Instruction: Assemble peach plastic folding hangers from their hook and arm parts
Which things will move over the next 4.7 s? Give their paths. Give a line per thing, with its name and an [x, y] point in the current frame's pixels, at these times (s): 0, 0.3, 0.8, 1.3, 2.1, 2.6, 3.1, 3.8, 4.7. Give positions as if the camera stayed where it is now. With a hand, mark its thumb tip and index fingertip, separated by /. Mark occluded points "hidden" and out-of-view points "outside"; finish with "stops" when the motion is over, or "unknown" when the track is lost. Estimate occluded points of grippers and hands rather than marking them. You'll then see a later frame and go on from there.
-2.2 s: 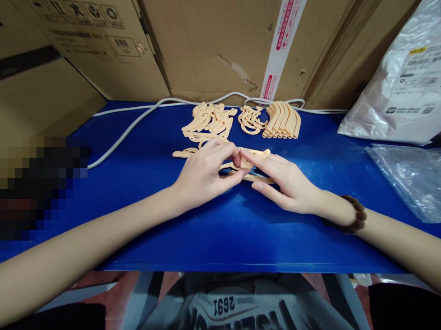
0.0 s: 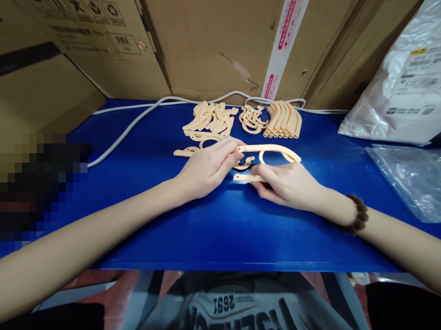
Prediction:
peach folding hanger with hook: [269, 162] [270, 160] [271, 160] [271, 156] [273, 156] [269, 163] [271, 159] [273, 158] [275, 153]
small curved peach hanger extension: [238, 148] [238, 149] [238, 150] [237, 152] [235, 152] [229, 164] [230, 160] [236, 158] [240, 164]
left hand: [241, 154]/[246, 156] [241, 155]/[241, 164] [243, 158]/[242, 164] [236, 153]/[225, 164] [235, 152]/[225, 164] [244, 160]/[236, 160] [241, 156]/[237, 150] [234, 152]/[231, 157] [238, 164]/[233, 169]
right hand: [255, 183]/[255, 179] [254, 181]/[253, 175] [254, 180]/[254, 175] [256, 175]/[253, 167] [256, 175]/[253, 168] [255, 188]/[245, 175] [257, 184]/[246, 172] [254, 179]/[252, 170] [256, 174]/[256, 167]

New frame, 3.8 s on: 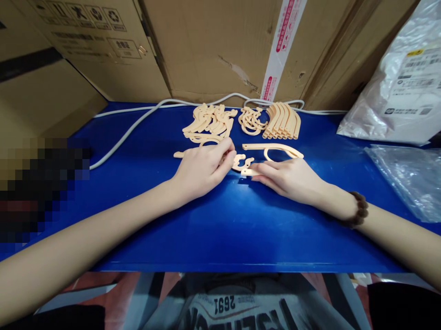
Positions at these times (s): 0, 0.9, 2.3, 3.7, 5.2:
small curved peach hanger extension: [236, 159] [239, 165] [239, 169] stops
left hand: [233, 153]/[231, 158] [237, 165]/[233, 170] [242, 172]/[230, 169] stops

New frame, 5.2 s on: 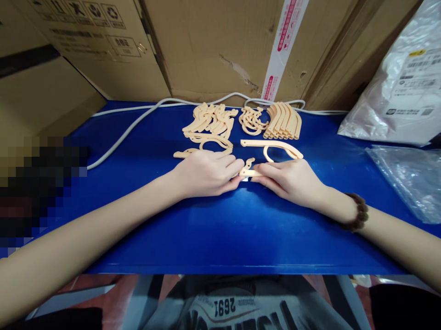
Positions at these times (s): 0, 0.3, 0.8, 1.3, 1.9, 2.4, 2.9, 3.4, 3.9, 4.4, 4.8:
peach folding hanger with hook: [271, 157] [272, 157] [268, 160] [271, 146] [262, 154] [261, 162] [262, 161] stops
small curved peach hanger extension: [241, 171] [241, 172] hidden hidden hidden [229, 185] [201, 149] [246, 153] [251, 167] [254, 172] [256, 175]
left hand: [241, 173]/[230, 172] [241, 173]/[232, 171] [241, 185]/[234, 179] [239, 165]/[231, 166] [232, 165]/[227, 164] [229, 186]/[230, 186] [226, 184]/[232, 186] [232, 171]/[242, 176] [226, 164]/[236, 173] [243, 182]/[238, 177] [245, 183]/[239, 178]
right hand: [254, 179]/[258, 176] [255, 179]/[257, 175] [254, 187]/[257, 182] [268, 160]/[270, 153] [271, 152]/[268, 152] [267, 159]/[263, 157] [268, 156]/[260, 153] stops

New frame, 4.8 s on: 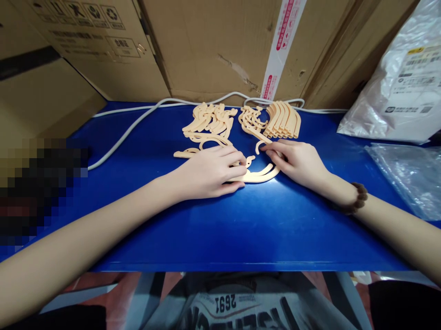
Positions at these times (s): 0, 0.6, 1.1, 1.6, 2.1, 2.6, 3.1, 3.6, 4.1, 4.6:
peach folding hanger with hook: [264, 158] [263, 157] [263, 157] [260, 157] [254, 163] [249, 164] [244, 163] [246, 166] [248, 180] [249, 183]
small curved peach hanger extension: [256, 173] [257, 175] [255, 175] [251, 174] [243, 161] [241, 155] [240, 150] [247, 150] [255, 168] [259, 171]
left hand: [244, 181]/[238, 176] [248, 181]/[243, 173] [246, 176]/[244, 171] [245, 173]/[245, 170] [241, 166]/[228, 167] [231, 159]/[226, 164] [239, 162]/[223, 162] [238, 159]/[230, 161] [246, 172]/[243, 164] [248, 176]/[248, 168]
right hand: [269, 152]/[261, 150] [269, 152]/[261, 149] [269, 154]/[261, 150] [265, 160]/[262, 159] [263, 167]/[262, 168] [257, 184]/[258, 175] [260, 185]/[247, 176] [265, 164]/[260, 130] [262, 166]/[254, 129] [259, 170]/[251, 164]

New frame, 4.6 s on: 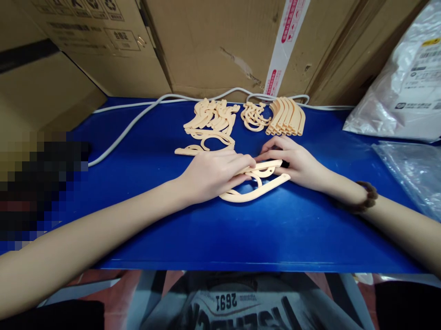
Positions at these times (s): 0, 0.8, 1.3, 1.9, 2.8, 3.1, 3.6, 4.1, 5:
peach folding hanger with hook: [252, 182] [248, 174] [242, 170] [244, 168] [253, 164] [253, 165] [244, 165] stops
small curved peach hanger extension: [263, 170] [258, 164] [252, 160] [252, 157] [255, 152] [253, 152] stops
small curved peach hanger extension: [256, 159] [266, 145] [300, 141] [293, 155] [279, 148] [275, 151] [275, 153] [276, 156] [281, 171]
left hand: [251, 174]/[251, 167] [246, 165]/[253, 160] [241, 162]/[247, 162] [246, 165]/[244, 163] [255, 186]/[254, 174] [253, 181]/[253, 177] [237, 167]/[249, 155] [201, 154]/[214, 127] [211, 150]/[225, 137]
right hand: [263, 169]/[254, 162] [280, 135]/[282, 131] [323, 116]/[323, 102] [284, 133]/[287, 121] [272, 154]/[272, 133] [269, 154]/[267, 147] [267, 158]/[265, 148] [267, 159]/[265, 152] [266, 155]/[271, 144]

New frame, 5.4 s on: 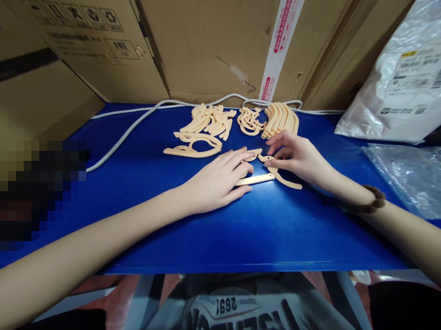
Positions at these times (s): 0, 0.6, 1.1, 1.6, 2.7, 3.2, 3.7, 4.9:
small curved peach hanger extension: [277, 172] [287, 164] [274, 160] [275, 163] [278, 164] [277, 165] [274, 166] [281, 175]
left hand: [251, 190]/[252, 176] [250, 183]/[248, 180] [251, 179]/[247, 178] stops
right hand: [263, 164]/[269, 147] [277, 150]/[285, 152] [276, 158]/[285, 175] [276, 165]/[283, 178] [274, 170]/[272, 174] [273, 171]/[271, 176] [274, 173]/[270, 170] [272, 176]/[288, 178]

